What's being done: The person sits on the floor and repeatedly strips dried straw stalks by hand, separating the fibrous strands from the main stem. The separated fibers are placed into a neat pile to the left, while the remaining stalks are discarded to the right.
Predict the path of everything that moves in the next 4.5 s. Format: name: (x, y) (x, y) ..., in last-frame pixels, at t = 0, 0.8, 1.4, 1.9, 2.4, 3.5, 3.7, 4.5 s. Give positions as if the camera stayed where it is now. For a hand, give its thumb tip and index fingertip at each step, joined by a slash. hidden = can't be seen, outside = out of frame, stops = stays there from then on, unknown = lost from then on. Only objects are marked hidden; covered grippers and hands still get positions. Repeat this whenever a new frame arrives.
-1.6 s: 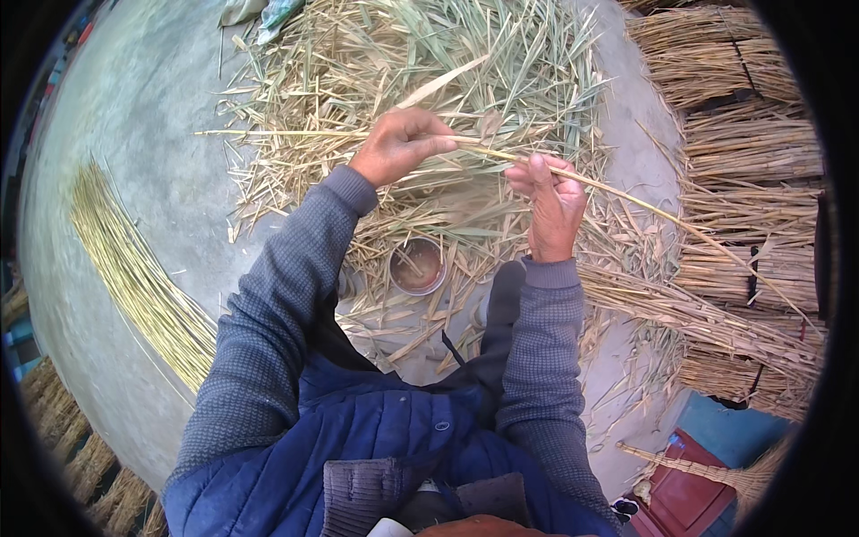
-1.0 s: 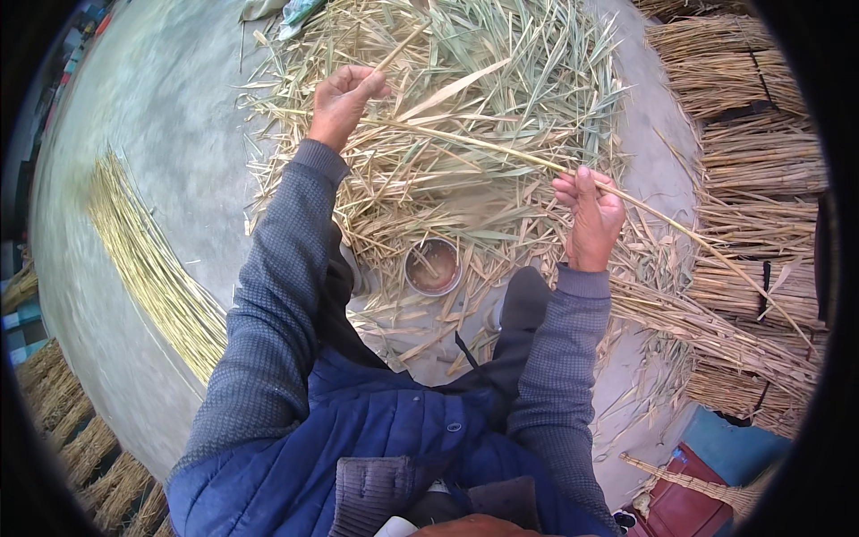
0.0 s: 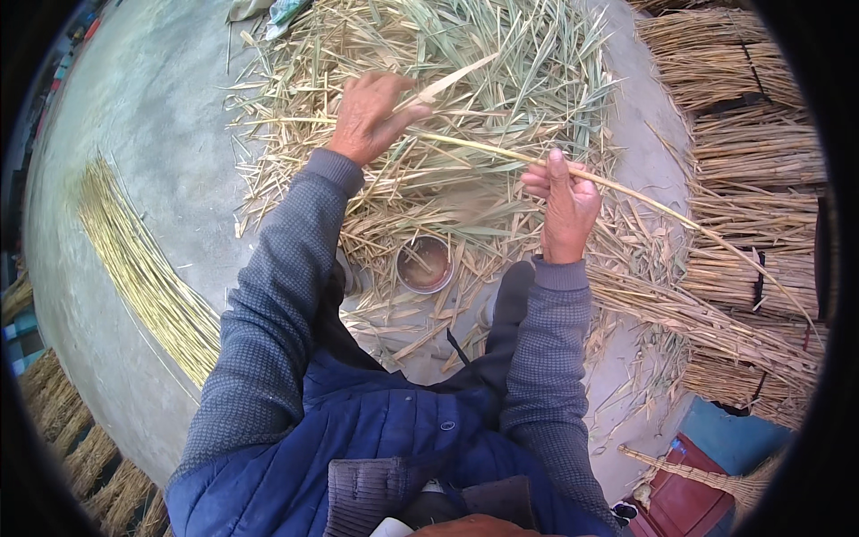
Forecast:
long reed stalk: (503, 152) (482, 147) (467, 142) (478, 143) (476, 146) (480, 147) (472, 148) (467, 151)
left hand: (425, 114)/(411, 86) (453, 158)/(448, 143) (445, 127)/(438, 123) (413, 127)/(401, 115) (407, 147)/(394, 136) (421, 144)/(412, 138) (419, 151)/(411, 140) (436, 156)/(433, 149)

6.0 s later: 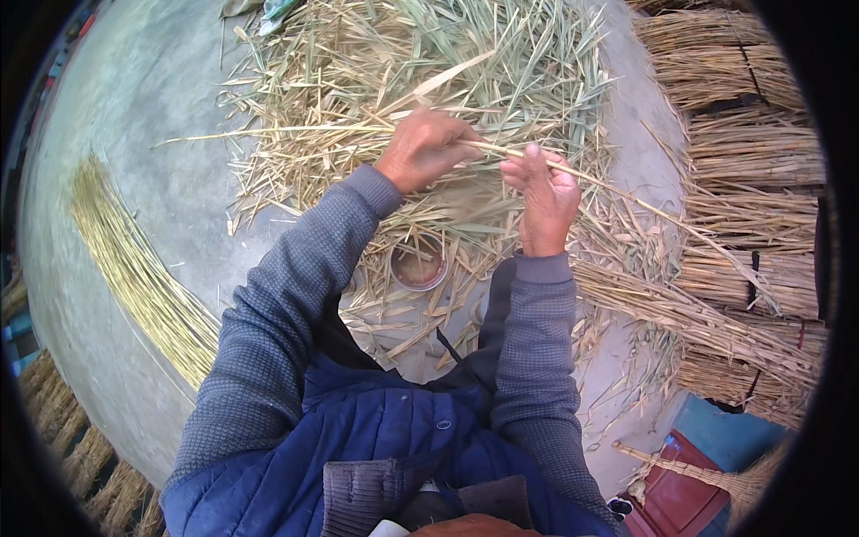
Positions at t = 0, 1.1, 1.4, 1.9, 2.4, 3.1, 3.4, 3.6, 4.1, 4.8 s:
long reed stalk: (463, 140) (459, 137) (460, 134) (443, 126) (439, 141) (443, 133) (443, 118) (446, 129) (444, 133) (441, 139)
left hand: (478, 158)/(472, 142) (425, 107)/(420, 109) (423, 109)/(413, 93) (419, 142)/(408, 112) (457, 134)/(449, 133) (470, 149)/(466, 135) (413, 116)/(402, 111) (436, 137)/(428, 127) (448, 99)/(441, 94) (446, 141)/(437, 132)
right hand: (535, 147)/(529, 151) (555, 146)/(544, 158) (555, 146)/(544, 153) (569, 149)/(554, 151) (527, 147)/(519, 149) (518, 148)/(514, 146) (561, 161)/(557, 152) (560, 163)/(554, 157) (548, 161)/(549, 158) (552, 158)/(550, 151)

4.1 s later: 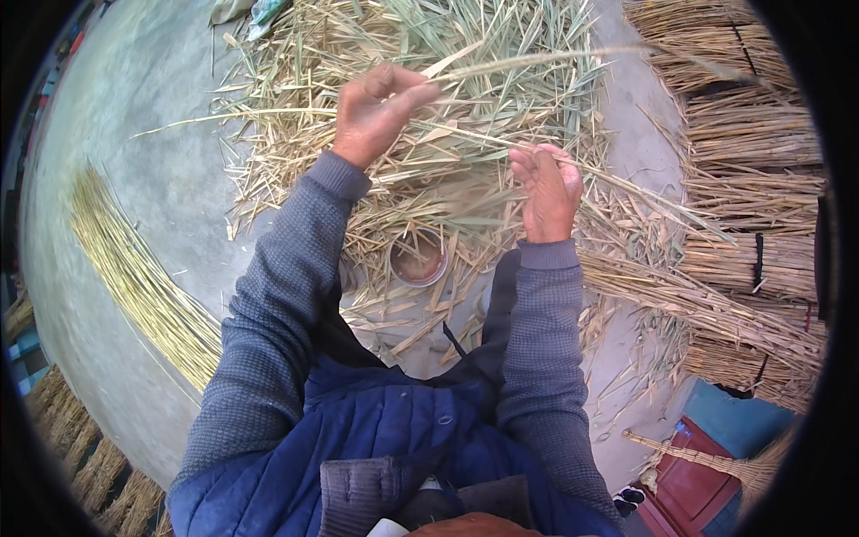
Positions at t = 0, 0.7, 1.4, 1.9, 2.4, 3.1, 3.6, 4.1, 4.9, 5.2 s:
long reed stalk: (432, 126) (432, 133) (428, 132) (439, 130) (431, 132) (424, 127) (425, 140) (410, 123) (423, 131) (422, 129)
left hand: (432, 92)/(426, 87) (435, 134)/(425, 125) (490, 148)/(482, 137) (469, 117)/(461, 113) (361, 70)/(348, 62) (427, 136)/(413, 127) (470, 122)/(462, 119) (454, 125)/(445, 109) (487, 156)/(480, 144) (446, 79)/(441, 76)
right hand: (540, 149)/(541, 145) (544, 145)/(541, 139) (541, 152)/(538, 139) (535, 152)/(534, 140) (546, 152)/(548, 147) (558, 154)/(553, 148) (529, 154)/(529, 148) (531, 146)/(531, 142) (548, 158)/(546, 147) (548, 161)/(547, 153)

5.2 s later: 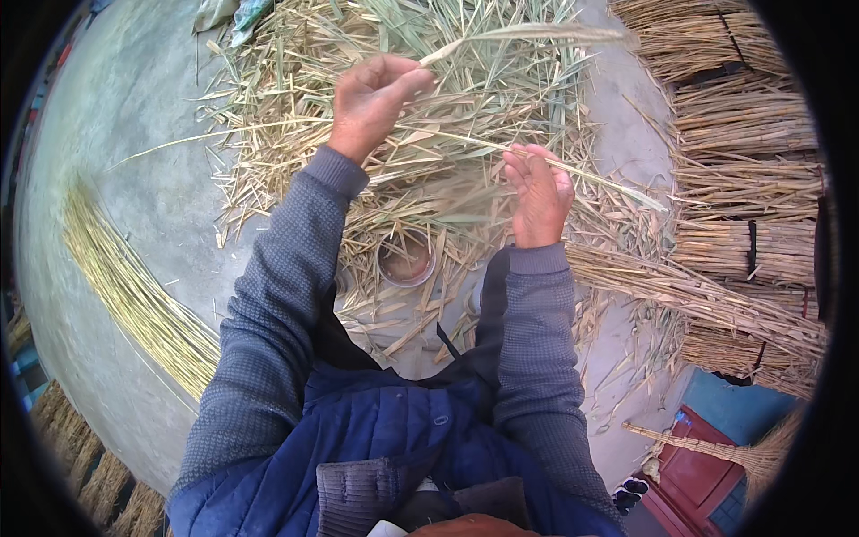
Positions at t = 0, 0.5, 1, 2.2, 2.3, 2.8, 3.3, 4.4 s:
long reed stalk: (403, 129) (388, 125) (384, 130) (237, 208) (205, 241) (172, 347) hidden hidden
left hand: (422, 77)/(417, 75) (430, 137)/(418, 131) (431, 146)/(417, 138) (340, 268)/(328, 265) (284, 288)/(271, 287) (166, 394)/(167, 386) (322, 217)/(319, 202) (350, 267)/(348, 260)
right hand: (531, 156)/(529, 147) (539, 147)/(536, 139) (498, 148)/(501, 145) (472, 139)/(490, 120) (466, 147)/(483, 127) (471, 178)/(490, 157) (406, 262)/(417, 245) (420, 221)/(424, 217)

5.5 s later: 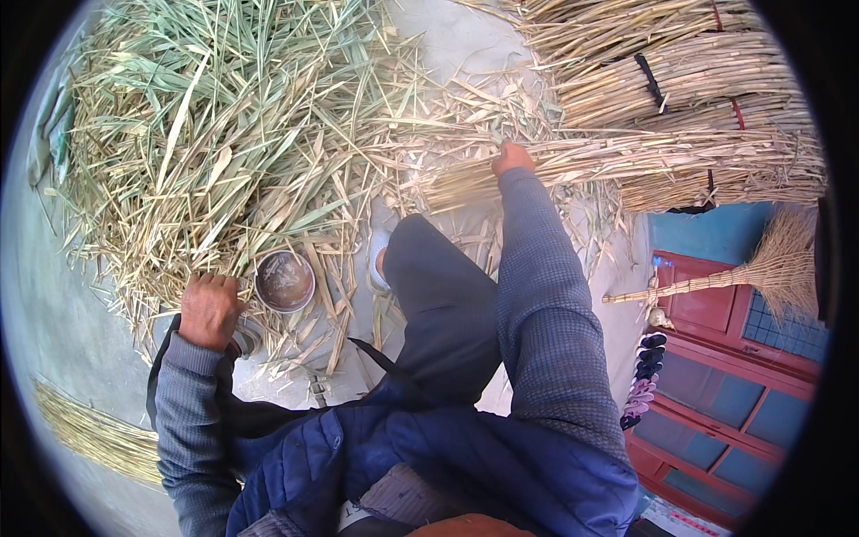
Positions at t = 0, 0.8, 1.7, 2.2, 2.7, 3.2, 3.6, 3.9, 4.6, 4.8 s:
long reed stalk with dry leaves: (577, 145) (586, 147) (499, 56) (388, 72) (372, 81) (325, 107) (325, 112) (302, 122) stops
left hand: (242, 309)/(230, 294) (266, 293)/(256, 274) (243, 180)/(226, 156) (188, 199)/(188, 195) (141, 182)/(117, 169) (227, 172)/(219, 160) (119, 173)/(115, 178) (233, 169)/(223, 149) (229, 180)/(216, 157) (239, 172)/(230, 162)
right hand: (497, 157)/(499, 152) (527, 141)/(522, 146) (455, 54)/(461, 49) (393, 63)/(391, 53) (329, 84)/(326, 83) (273, 119)/(279, 108) (291, 111)/(300, 108) (263, 123)/(276, 122) (275, 116)/(290, 118) (269, 118)/(283, 122)

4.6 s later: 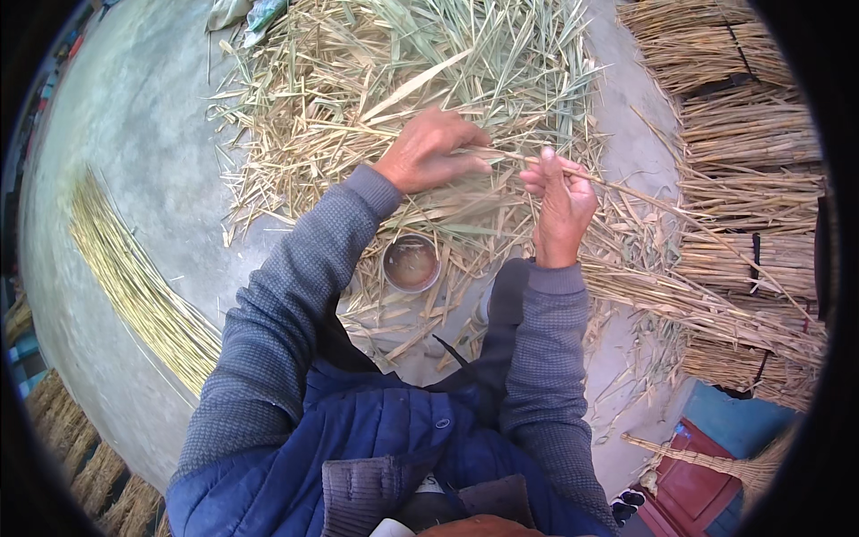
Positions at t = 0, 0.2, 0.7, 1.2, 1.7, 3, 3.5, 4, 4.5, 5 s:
long reed stalk with dry leaves: (557, 165) (556, 165) (559, 174) (551, 166) (548, 165) (562, 161) (548, 167) (533, 160) (524, 156) (524, 154)
left hand: (483, 164)/(479, 140) (494, 164)/(487, 152) (377, 78)/(366, 78) (447, 145)/(444, 136) (412, 107)/(400, 101) (364, 118)/(352, 111) (463, 157)/(459, 145) (391, 101)/(374, 89) (388, 87)/(385, 90) (437, 145)/(431, 135)
right hand: (550, 150)/(547, 156) (548, 149)/(544, 155) (553, 162)/(553, 161) (555, 157)/(554, 158) (554, 154)/(548, 157) (605, 166)/(597, 163) (545, 158)/(540, 155) (550, 157)/(546, 155) (553, 153)/(547, 150) (518, 144)/(513, 144)

